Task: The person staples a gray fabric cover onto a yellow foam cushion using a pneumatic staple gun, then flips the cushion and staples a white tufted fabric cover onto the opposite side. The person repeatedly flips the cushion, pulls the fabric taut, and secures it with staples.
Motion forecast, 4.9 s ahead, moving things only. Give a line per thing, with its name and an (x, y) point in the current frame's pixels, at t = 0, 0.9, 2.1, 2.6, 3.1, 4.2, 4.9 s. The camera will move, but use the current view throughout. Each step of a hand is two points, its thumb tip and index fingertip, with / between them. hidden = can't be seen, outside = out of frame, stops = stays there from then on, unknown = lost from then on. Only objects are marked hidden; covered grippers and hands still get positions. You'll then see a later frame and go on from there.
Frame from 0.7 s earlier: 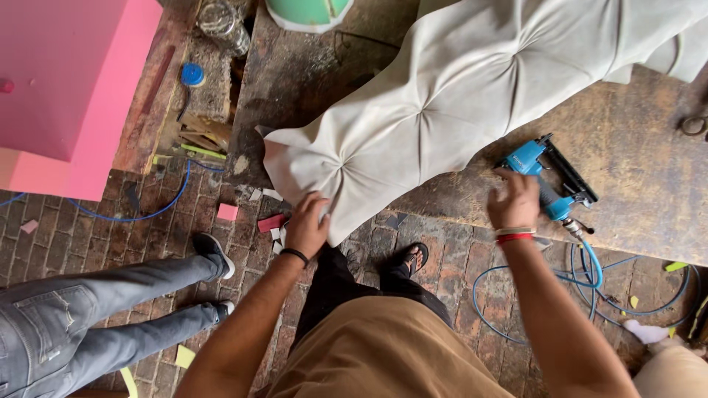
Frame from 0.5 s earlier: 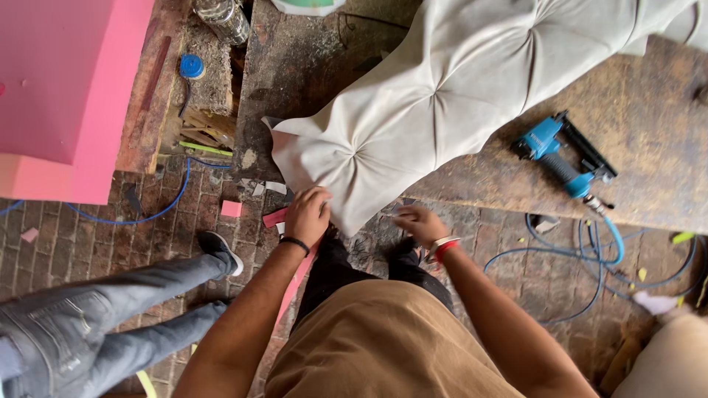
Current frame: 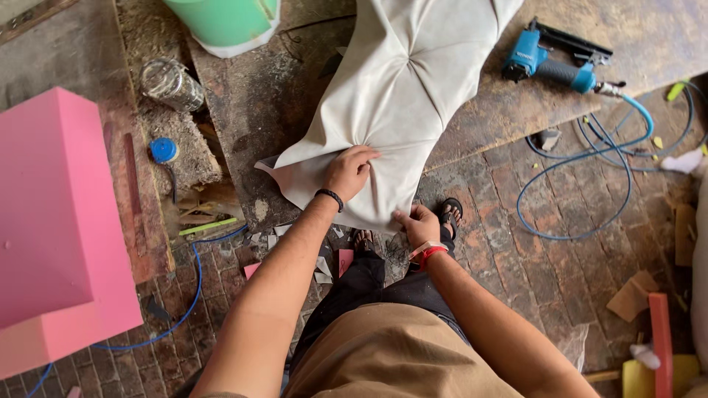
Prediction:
cushion with white tufted fabric cover: (403, 86) (401, 90) (398, 92) (397, 96) (396, 94) (395, 101) (388, 102)
left hand: (367, 164)/(379, 153) (372, 169)/(376, 168) (363, 173)/(368, 166) (372, 199)/(385, 195) (373, 213)/(383, 201) (367, 224)/(376, 224) (370, 224)/(370, 225)
right hand: (397, 210)/(399, 212) (385, 204)/(382, 200) (370, 186)/(371, 183) (390, 218)/(395, 213) (392, 228)/(395, 223) (396, 222)/(398, 216) (390, 219)/(394, 216)

